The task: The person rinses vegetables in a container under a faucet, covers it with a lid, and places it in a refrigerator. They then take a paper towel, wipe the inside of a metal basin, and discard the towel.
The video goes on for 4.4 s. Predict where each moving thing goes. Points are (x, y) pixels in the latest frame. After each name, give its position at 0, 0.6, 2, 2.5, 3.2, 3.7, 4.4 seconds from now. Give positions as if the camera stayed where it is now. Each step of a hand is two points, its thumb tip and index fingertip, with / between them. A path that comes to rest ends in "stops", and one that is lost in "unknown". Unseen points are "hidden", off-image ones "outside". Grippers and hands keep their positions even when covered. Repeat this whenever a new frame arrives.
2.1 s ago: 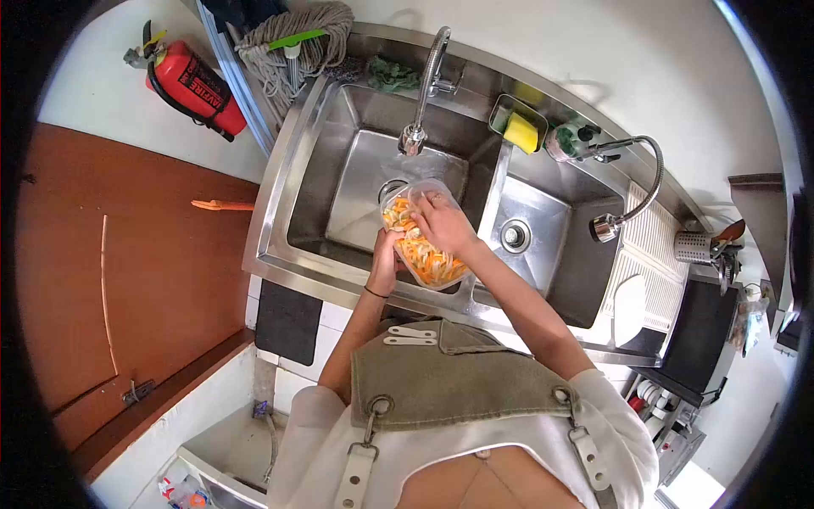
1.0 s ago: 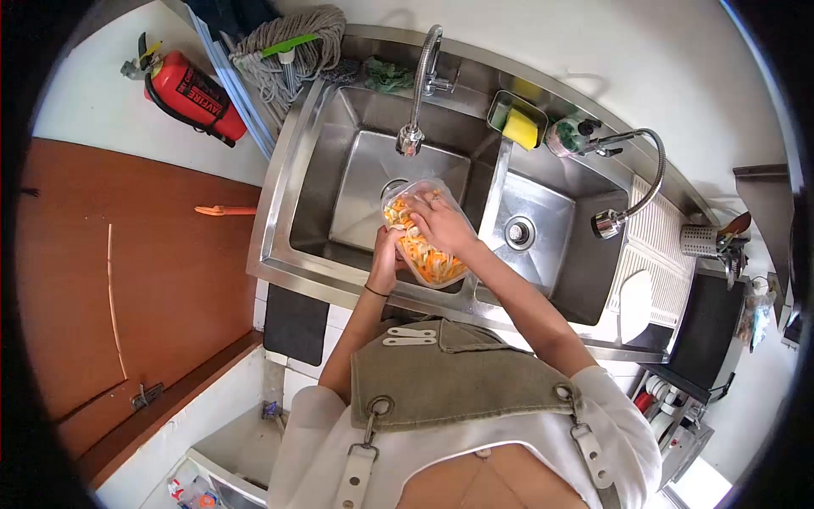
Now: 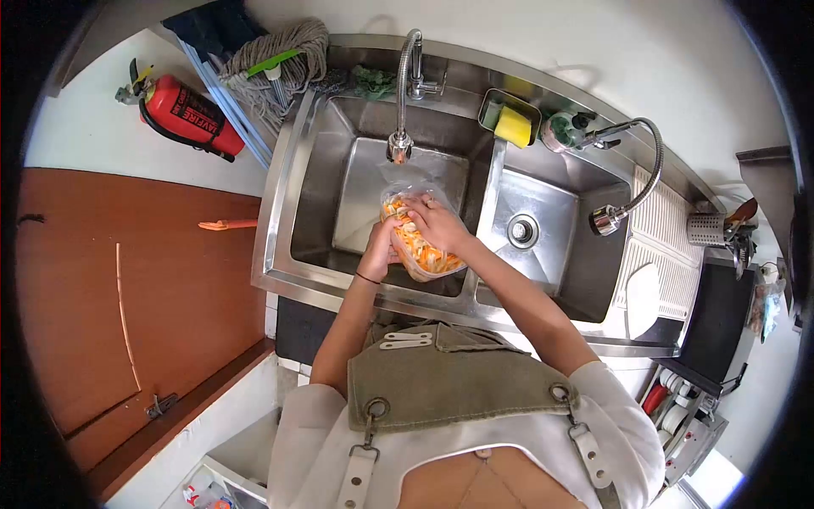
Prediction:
clear plastic container of shredded vegetables: (424, 235) (422, 239) (415, 253) (410, 255) (410, 261) (407, 258) (404, 249)
left hand: (396, 219)/(405, 219) (402, 217)/(409, 220) (405, 214)/(407, 227) (401, 214)/(404, 229) (400, 218)/(402, 236) (399, 218)/(400, 237) (403, 201)/(399, 228)
right hand: (413, 214)/(408, 200) (412, 216)/(406, 202) (407, 225)/(399, 216) (403, 224)/(397, 221) (400, 232)/(392, 226) (394, 240)/(385, 234) (389, 234)/(380, 226)

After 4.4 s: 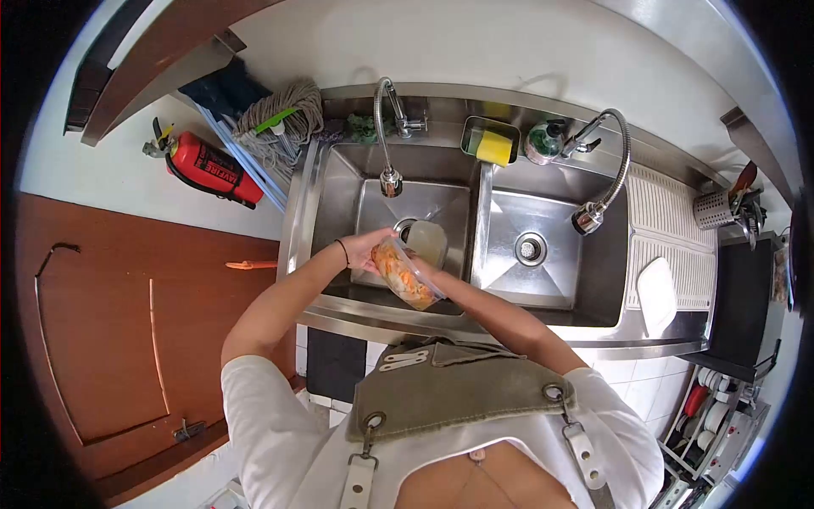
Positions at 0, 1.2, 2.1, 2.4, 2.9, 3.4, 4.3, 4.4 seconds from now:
clear plastic container of shredded vegetables: (406, 274) (432, 261) (430, 264) (427, 264) (415, 250) (398, 218) (405, 214) (403, 214)
left hand: (397, 229)/(399, 255) (402, 275)/(415, 255) (410, 281)/(414, 260) (409, 280)/(420, 264) (394, 269)/(396, 254) (376, 235)/(385, 223) (382, 234)/(382, 220) (380, 233)/(380, 218)
right hand: (392, 262)/(385, 256) (434, 252)/(414, 234) (428, 281)/(410, 273) (436, 273)/(425, 262) (437, 188)/(431, 169) (419, 123)/(419, 118) stops

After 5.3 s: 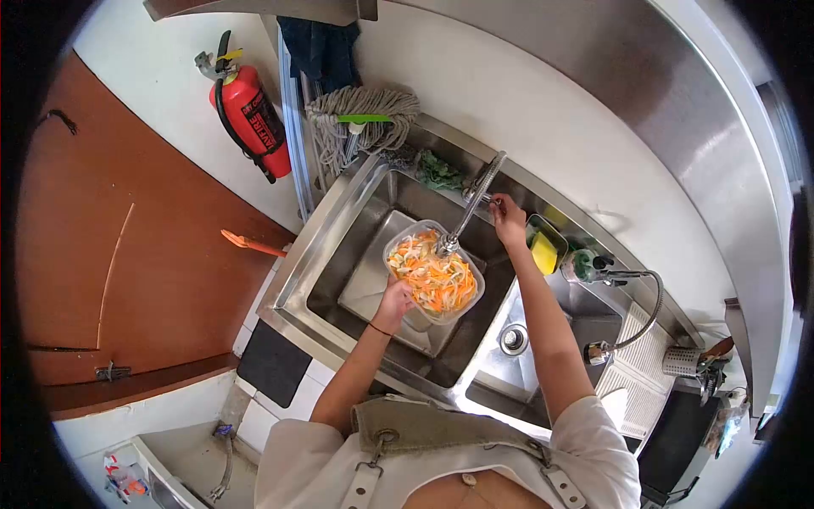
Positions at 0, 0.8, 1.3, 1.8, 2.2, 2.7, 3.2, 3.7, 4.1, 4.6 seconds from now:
clear plastic container of shredded vegetables: (434, 271) (429, 266) (431, 267) (429, 266) (418, 261) (426, 269) stops
left hand: (408, 286)/(407, 266) (405, 282)/(403, 260) (406, 265)/(419, 256) (397, 261)/(408, 254) stops

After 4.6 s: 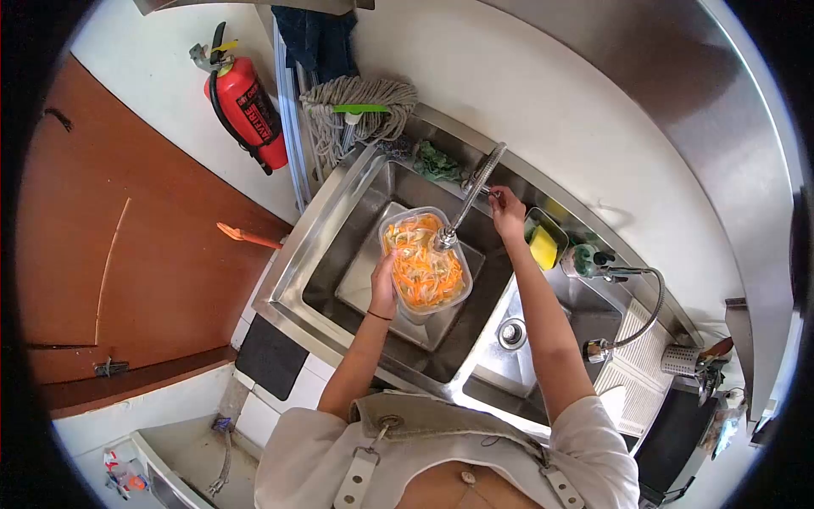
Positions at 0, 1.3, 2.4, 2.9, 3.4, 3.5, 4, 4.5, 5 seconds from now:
clear plastic container of shredded vegetables: (425, 261) (423, 261) (423, 263) (413, 299) (439, 344) (454, 355) (468, 370) stops
white plastic lid: (613, 403) (613, 403) (613, 403) (613, 403) (613, 403) (606, 416) (605, 411) (590, 400) (521, 374)
left hand: (391, 251)/(403, 244) (392, 253)/(400, 244) (392, 258)/(403, 249) (385, 297)/(398, 285) (416, 330)/(434, 325) (434, 339)/(449, 335) (459, 348)/(469, 349) (455, 341)/(470, 342) (448, 339)/(465, 340)
right hand: (492, 196)/(495, 190) (491, 196)/(494, 189) (495, 191)/(496, 186) (497, 292)/(498, 286) (592, 416)/(590, 412) (597, 427)/(596, 431) (589, 437)/(586, 444) (573, 442)/(576, 435) (526, 425)/(530, 418)

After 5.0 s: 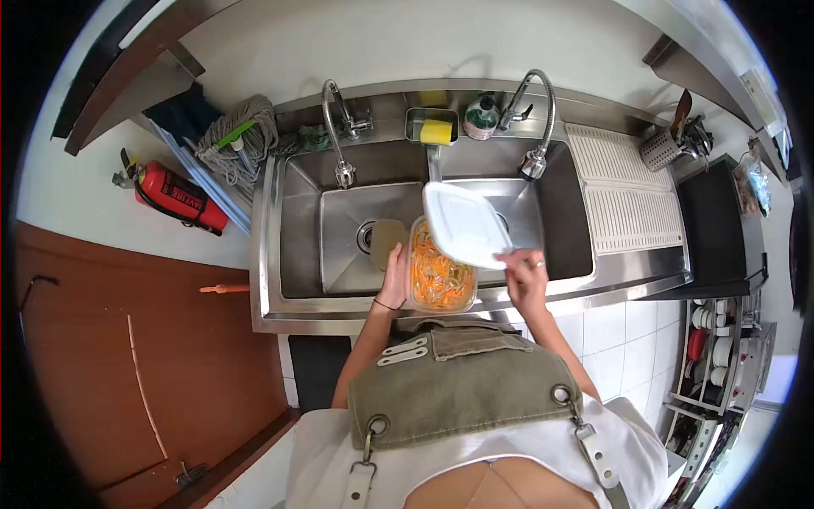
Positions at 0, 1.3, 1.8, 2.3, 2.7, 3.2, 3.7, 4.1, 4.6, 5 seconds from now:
clear plastic container of shredded vegetables: (443, 268) (443, 269) (442, 268) (442, 265) (444, 272) (444, 270) (445, 270) (446, 272) (532, 283) (645, 347)
white plastic lid: (467, 225) (443, 263) (442, 263) (442, 260) (444, 267) (445, 267) (445, 267) (447, 267) (536, 279) (647, 345)
left hand: (397, 245)/(421, 241) (414, 301)/(411, 294) (415, 294)/(410, 277) (405, 233)/(404, 235) (405, 241)/(414, 244) (409, 226)/(422, 234) (412, 226)/(428, 234) (422, 271)/(431, 276) (510, 280)/(511, 276) (639, 340)/(630, 335)
right hand: (511, 269)/(500, 255) (470, 300)/(476, 300) (468, 293)/(472, 286) (483, 239)/(477, 240) (481, 236)/(476, 233) (460, 212)/(458, 230) (449, 217)/(454, 233) (497, 231)/(483, 237) (554, 289)/(550, 284) (662, 356)/(652, 350)

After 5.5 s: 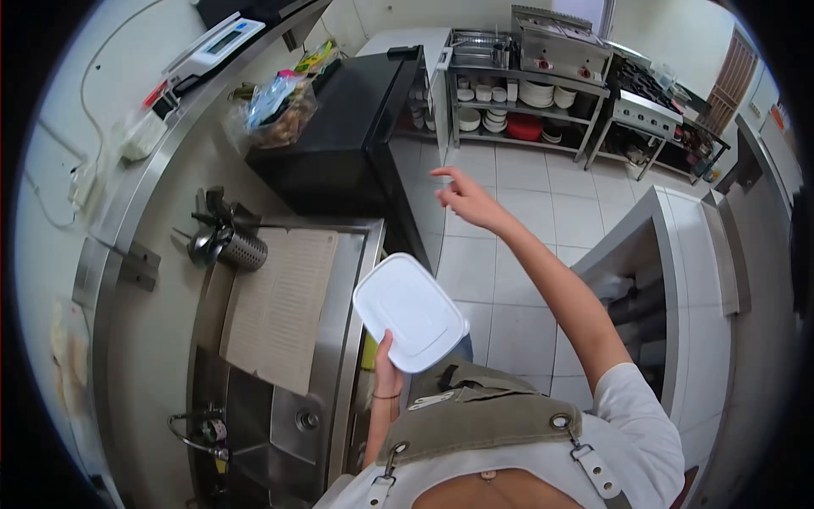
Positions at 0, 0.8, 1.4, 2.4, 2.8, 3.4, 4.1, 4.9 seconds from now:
clear plastic container of shredded vegetables: (410, 317) (378, 250) (440, 220) (380, 208) (378, 210) (386, 222) stops
white plastic lid: (408, 312) (376, 244) (439, 215) (377, 205) (376, 205) (384, 219) stops
black refrigerator door: (410, 165) (440, 105) (490, 93) (489, 90) (491, 93) (491, 96) (493, 90) (505, 101)
left hand: (387, 331)/(396, 321) (375, 234)/(376, 235) (457, 198)/(456, 198) (384, 177)/(381, 181) (369, 184)/(370, 187) (367, 203)/(359, 211) (476, 231)/(477, 240) (487, 247)/(483, 247)
right hand: (438, 193)/(434, 176) (473, 148)/(464, 133) (569, 83)/(558, 86) (569, 58)/(562, 65) (572, 62)/(566, 70) (574, 66)/(567, 73) (573, 67)/(565, 73) (568, 93)/(556, 92)

